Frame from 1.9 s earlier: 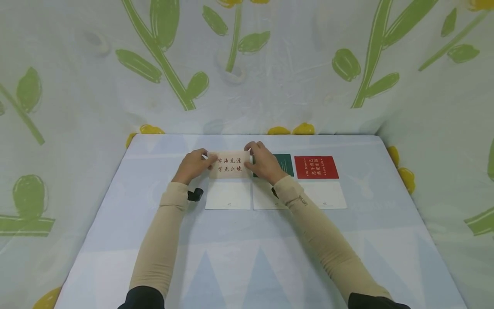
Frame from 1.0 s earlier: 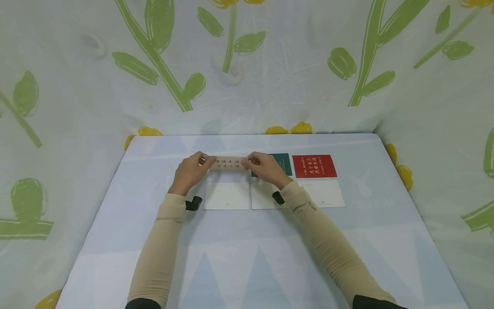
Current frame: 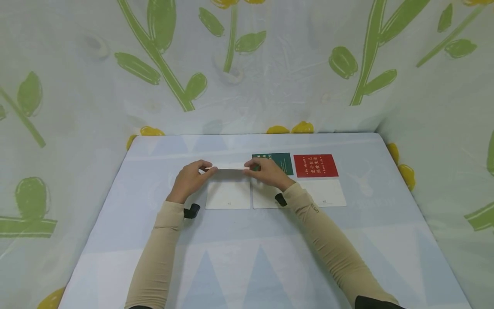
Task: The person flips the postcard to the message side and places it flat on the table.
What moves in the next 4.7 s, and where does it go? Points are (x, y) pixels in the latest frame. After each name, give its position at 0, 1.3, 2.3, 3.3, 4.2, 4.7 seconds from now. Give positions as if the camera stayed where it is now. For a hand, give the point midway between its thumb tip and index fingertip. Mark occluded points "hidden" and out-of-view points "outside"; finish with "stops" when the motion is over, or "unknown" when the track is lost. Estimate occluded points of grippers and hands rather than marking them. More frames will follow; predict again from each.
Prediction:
left hand: (213, 169) (215, 174) (214, 174) (217, 170) (242, 168) (251, 164)
right hand: (242, 171) (242, 174) (242, 173) (257, 166) (288, 165) (297, 166)

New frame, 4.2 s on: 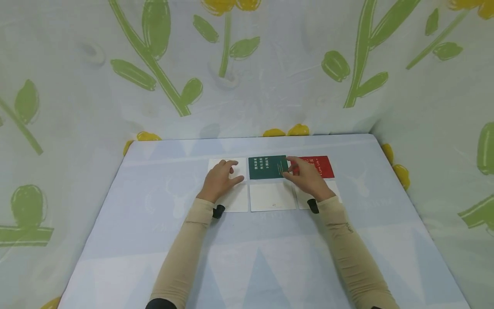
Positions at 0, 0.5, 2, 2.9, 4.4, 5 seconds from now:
left hand: (238, 171) (248, 167) (253, 166) stops

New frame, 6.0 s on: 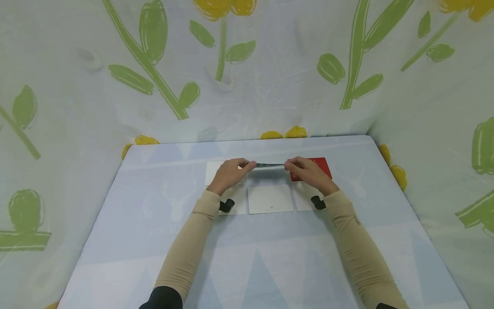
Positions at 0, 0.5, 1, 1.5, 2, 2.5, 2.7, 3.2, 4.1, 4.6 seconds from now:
left hand: (253, 166) (254, 172) (255, 174) (254, 178) (253, 181) (254, 181) (254, 180) (254, 178) stops
right hand: (285, 166) (287, 167) (287, 171) (282, 177) (282, 180) (282, 181) (281, 181) (281, 178) (280, 177) (290, 172)

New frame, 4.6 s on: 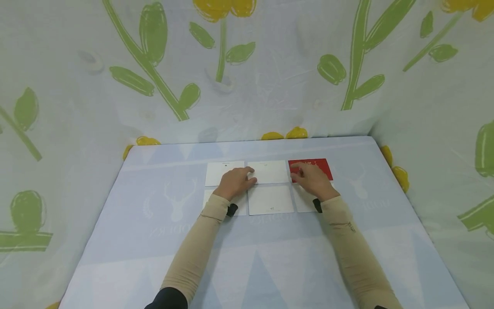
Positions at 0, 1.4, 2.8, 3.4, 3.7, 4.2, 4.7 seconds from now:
left hand: (254, 176) (286, 168) (293, 170) (294, 171) (295, 169) (296, 168) (294, 161)
right hand: (291, 173) (329, 174) (325, 169) (323, 168) (323, 167) (328, 165) (331, 165)

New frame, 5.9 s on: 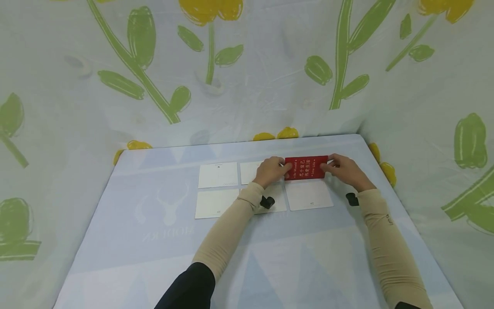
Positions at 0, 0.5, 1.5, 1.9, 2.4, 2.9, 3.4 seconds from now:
right hand: (322, 165) (321, 160) (321, 166) (319, 171) stops

